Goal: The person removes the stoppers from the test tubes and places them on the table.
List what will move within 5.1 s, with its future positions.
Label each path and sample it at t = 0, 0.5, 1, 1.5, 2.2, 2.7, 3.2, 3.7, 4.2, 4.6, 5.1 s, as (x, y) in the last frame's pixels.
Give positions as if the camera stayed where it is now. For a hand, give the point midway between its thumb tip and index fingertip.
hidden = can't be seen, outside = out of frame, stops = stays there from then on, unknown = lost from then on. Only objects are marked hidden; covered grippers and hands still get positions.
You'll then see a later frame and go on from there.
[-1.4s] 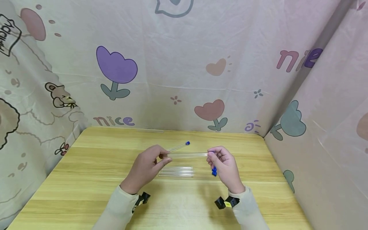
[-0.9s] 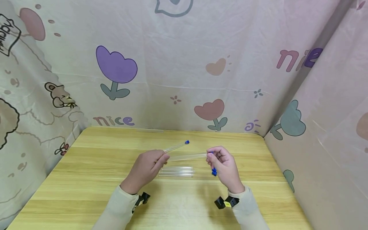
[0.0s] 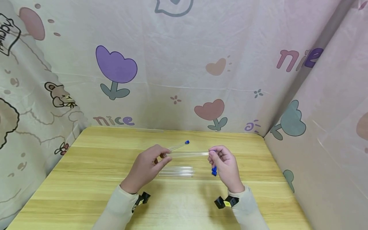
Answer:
clear test tube: (189, 154) (186, 156) (182, 158) (181, 158) (177, 159) (175, 162) stops
blue stopper: (213, 155) (215, 158) (216, 160) (216, 164) (214, 165) (214, 165) (214, 165) (214, 165) (214, 165) (214, 165) hidden
left hand: (167, 158) (163, 157) (164, 157) (164, 157) (161, 156) (157, 157) (156, 164) (155, 166) (153, 165) (154, 165) (154, 158)
right hand: (207, 153) (209, 152) (214, 161) (215, 164) (214, 161) (214, 157) (210, 157) (209, 157) (208, 157) (207, 158) (205, 158)

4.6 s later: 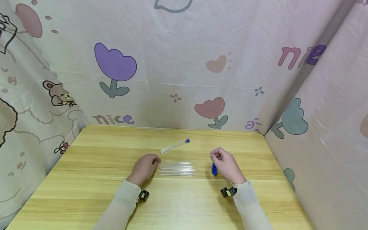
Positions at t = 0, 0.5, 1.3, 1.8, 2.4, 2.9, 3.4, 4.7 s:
clear test tube: (174, 147) (174, 147) (174, 147) (174, 147) (174, 146) (174, 139) (188, 149) (189, 153)
blue stopper: (187, 141) (187, 141) (187, 141) (187, 141) (188, 140) (188, 131) (211, 149) (212, 153)
left hand: (154, 164) (155, 157) (157, 153) (153, 153) (157, 153) (159, 146) (164, 152) (168, 156)
right hand: (208, 157) (206, 157) (203, 157) (202, 158) (201, 159) (203, 157) (206, 148) (210, 150)

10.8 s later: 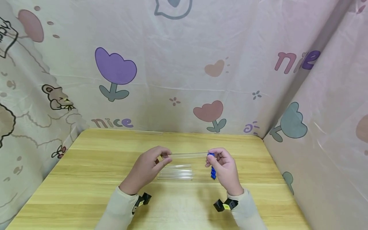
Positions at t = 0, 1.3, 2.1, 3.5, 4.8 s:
clear test tube: (187, 155) (178, 159) (177, 163) stops
blue stopper: (210, 155) (209, 156) (209, 156) (211, 152) (214, 162)
left hand: (167, 159) (162, 163) (162, 162) (158, 164) (158, 156)
right hand: (206, 155) (204, 156) (203, 157) (206, 153) (211, 163)

